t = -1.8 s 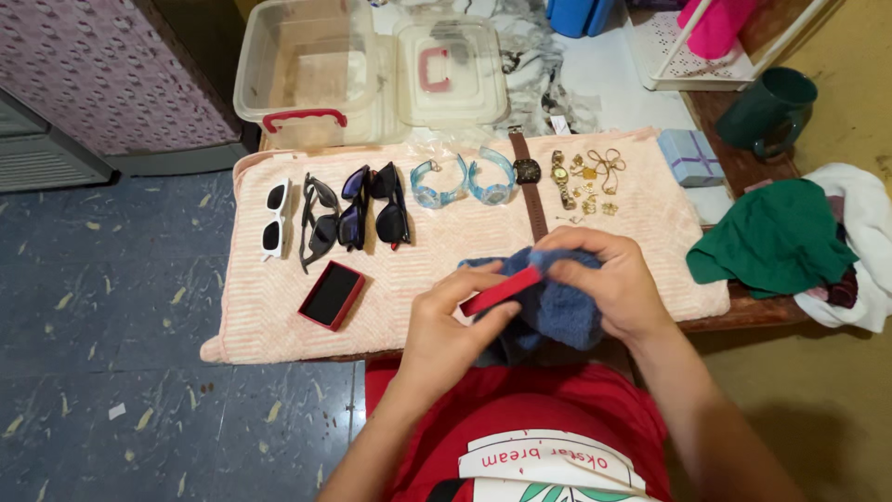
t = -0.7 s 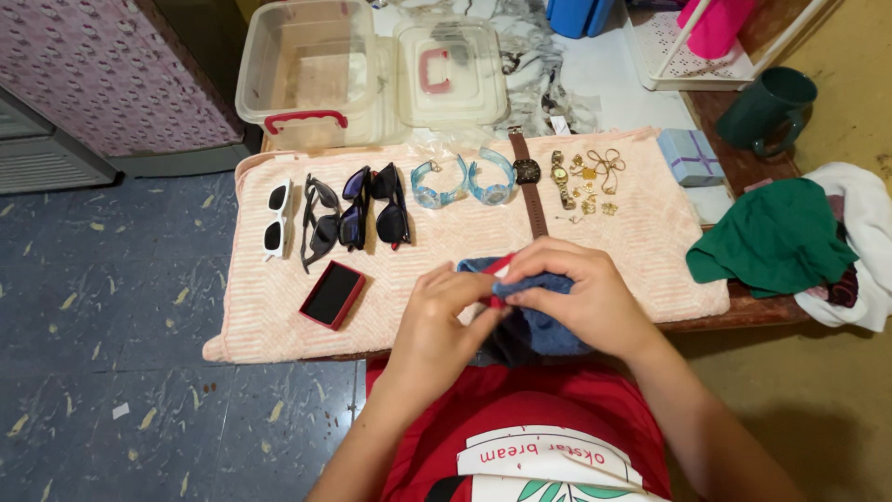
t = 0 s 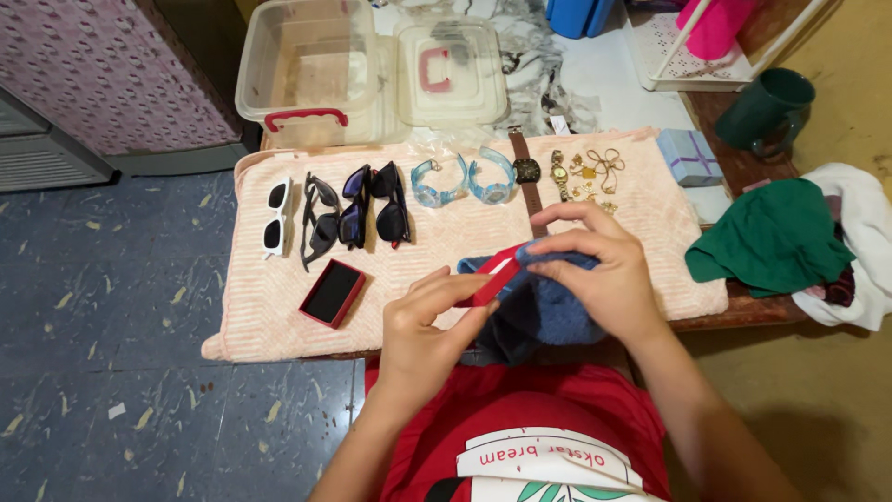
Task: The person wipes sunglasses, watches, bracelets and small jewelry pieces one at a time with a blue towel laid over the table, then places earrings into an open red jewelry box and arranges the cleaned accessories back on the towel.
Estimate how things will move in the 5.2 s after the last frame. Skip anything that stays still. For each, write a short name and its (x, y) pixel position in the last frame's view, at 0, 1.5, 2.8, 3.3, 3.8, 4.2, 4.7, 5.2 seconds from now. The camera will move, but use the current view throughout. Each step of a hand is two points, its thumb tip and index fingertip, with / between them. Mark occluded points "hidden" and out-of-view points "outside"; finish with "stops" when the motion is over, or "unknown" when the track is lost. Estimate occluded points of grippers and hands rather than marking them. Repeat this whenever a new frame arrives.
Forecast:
red jewelry box lid with white interior: (495, 275) (485, 282) (462, 267) (462, 253) (446, 256) (441, 273) (472, 269) (465, 241)
red jewelry box base with black insert: (332, 293) (332, 293) (332, 293) (332, 293) (332, 293) (332, 293) (337, 290) (375, 292)
blue towel: (541, 307) (519, 313) (551, 303) (547, 317) (536, 312) (556, 287) stops
left hand: (489, 307)/(490, 285) (484, 306)/(493, 279) (464, 280)/(456, 281) (432, 274)/(462, 253) (406, 277)/(435, 255) (404, 277)/(430, 263) (352, 311)/(307, 278) (412, 307)/(345, 273)
right hand: (529, 270)/(524, 248) (513, 313)/(505, 295) (556, 246)/(558, 228) (495, 266)/(477, 243) (491, 243)/(478, 220) (455, 300)/(443, 242) (474, 307)/(483, 250) (475, 264)/(471, 230)

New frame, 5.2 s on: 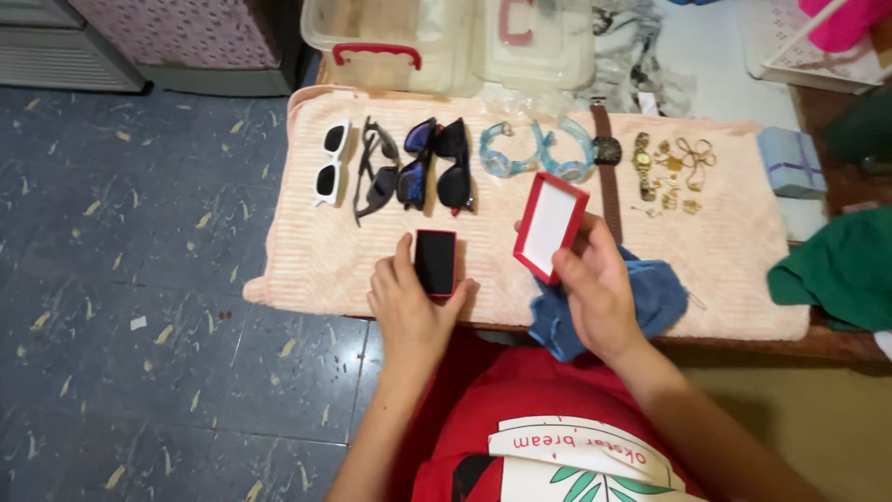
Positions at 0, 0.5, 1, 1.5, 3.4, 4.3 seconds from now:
red jewelry box lid with white interior: (551, 227) (465, 160) (481, 188) (508, 244) (400, 253) (400, 253)
blue towel: (627, 303) (627, 303) (627, 303) (627, 303) hidden (750, 269)
left hand: (469, 284)/(404, 236) (457, 302)/(404, 239) (436, 302)/(396, 246) (487, 290)/(462, 261) (635, 220)/(638, 216) (666, 219)/(663, 220)
right hand: (561, 256)/(558, 215) (460, 168)/(437, 145) (465, 202)/(461, 172) (504, 270)/(502, 228) unknown

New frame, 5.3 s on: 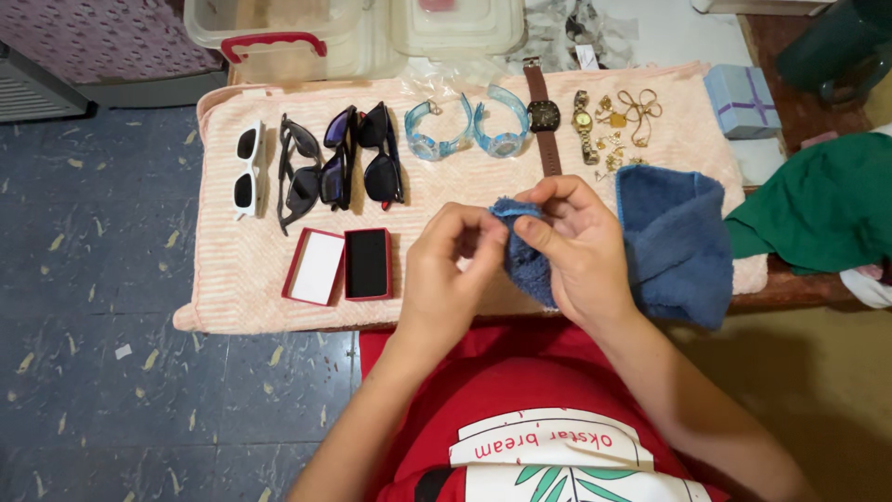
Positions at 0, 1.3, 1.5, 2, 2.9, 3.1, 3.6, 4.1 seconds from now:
small stud earring: hidden (515, 240) (518, 236) (526, 224) hidden hidden hidden hidden
left hand: (499, 233)/(494, 225) (509, 242)/(506, 229) (508, 245)/(502, 233) (516, 234)/(511, 221) (529, 239)/(517, 222) (518, 240)/(511, 219) (520, 245)/(509, 228) (524, 244)/(509, 234)
right hand: (528, 218)/(540, 195) (530, 238)/(534, 198) (533, 238)/(537, 205) (565, 221)/(564, 193) (543, 232)/(541, 209) (538, 229)/(536, 206) (537, 234)/(534, 205) (536, 237)/(534, 212)

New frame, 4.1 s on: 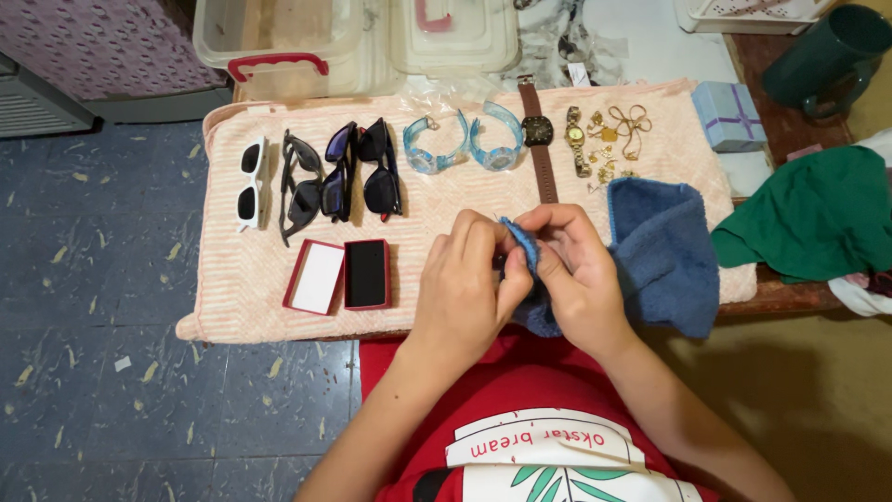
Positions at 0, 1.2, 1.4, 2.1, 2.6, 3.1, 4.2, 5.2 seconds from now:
red jewelry box base with black insert: (367, 273) (367, 273) (367, 273) (367, 273) (418, 264) hidden (412, 255) (412, 255)
blue towel: (644, 262) (617, 271) (616, 269) (618, 268) (627, 272) (641, 268) (651, 253) (673, 255)
left hand: (520, 254)/(505, 245) (346, 251)/(348, 249) (350, 249)/(352, 250) (349, 261)/(336, 243) (439, 295)/(389, 256) (512, 215)/(486, 188) (585, 170)/(594, 169) (577, 200)/(573, 194)
right hand: (532, 248)/(530, 223) (525, 254)/(524, 237) (524, 254)/(523, 235) (528, 255)/(530, 235) (542, 253)/(547, 231) (544, 252)/(548, 235) (556, 243)/(563, 228) (605, 221)/(617, 198)

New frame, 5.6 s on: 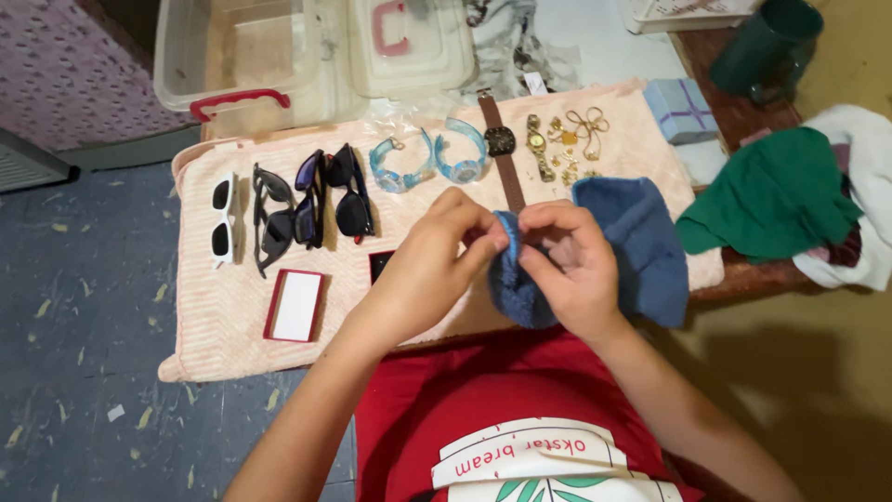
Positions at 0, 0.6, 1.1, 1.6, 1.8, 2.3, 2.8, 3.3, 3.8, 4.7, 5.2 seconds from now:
blue towel: (624, 257) (622, 265) (618, 265) (616, 262) (612, 262) (611, 265) (606, 264) (607, 260) (604, 263) (598, 264) (596, 263)
left hand: (502, 241)/(496, 238) (497, 267)/(493, 251) (490, 273)/(487, 266) (489, 277)/(486, 273) (493, 277)/(483, 267) (490, 292)/(492, 275) (488, 282)/(489, 266) (486, 274)/(479, 261) (479, 277)/(466, 260) (465, 283)/(454, 270) (463, 282)/(454, 270)
right hand: (520, 249)/(533, 219) (512, 266)/(522, 243) (512, 276)/(521, 255) (520, 272)/(530, 245) (515, 280)/(518, 251) (508, 283)/(500, 256) (505, 275)/(498, 253) (507, 252)/(504, 232) (493, 266)/(487, 238) (481, 272)/(475, 249) (483, 272)/(477, 249)

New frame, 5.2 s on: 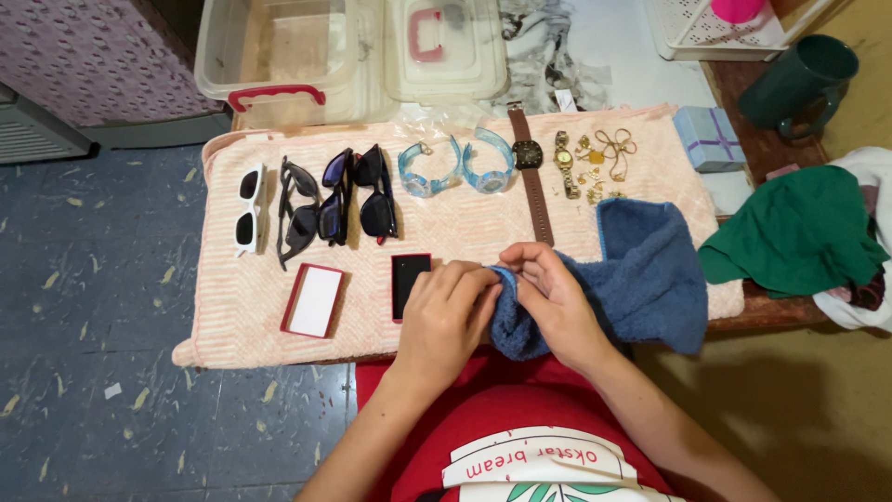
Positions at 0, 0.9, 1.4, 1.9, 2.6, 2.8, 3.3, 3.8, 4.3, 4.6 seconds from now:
left hand: (498, 289)/(491, 277) (397, 271)/(401, 266) (402, 275)/(407, 268) (383, 280)/(399, 260) (392, 279)/(401, 264) (360, 277)/(364, 265) (380, 300)/(394, 272) (397, 291)/(403, 259) (451, 237)/(458, 218) (551, 200)/(554, 196)
right hand: (512, 282)/(507, 258) (517, 259)/(520, 237) (519, 258)/(521, 238) (519, 261)/(521, 240) (519, 261)/(522, 239) (520, 261)/(522, 239) (518, 261)/(522, 240) (520, 263)/(522, 241) (525, 256)/(523, 242) (686, 217)/(693, 203)

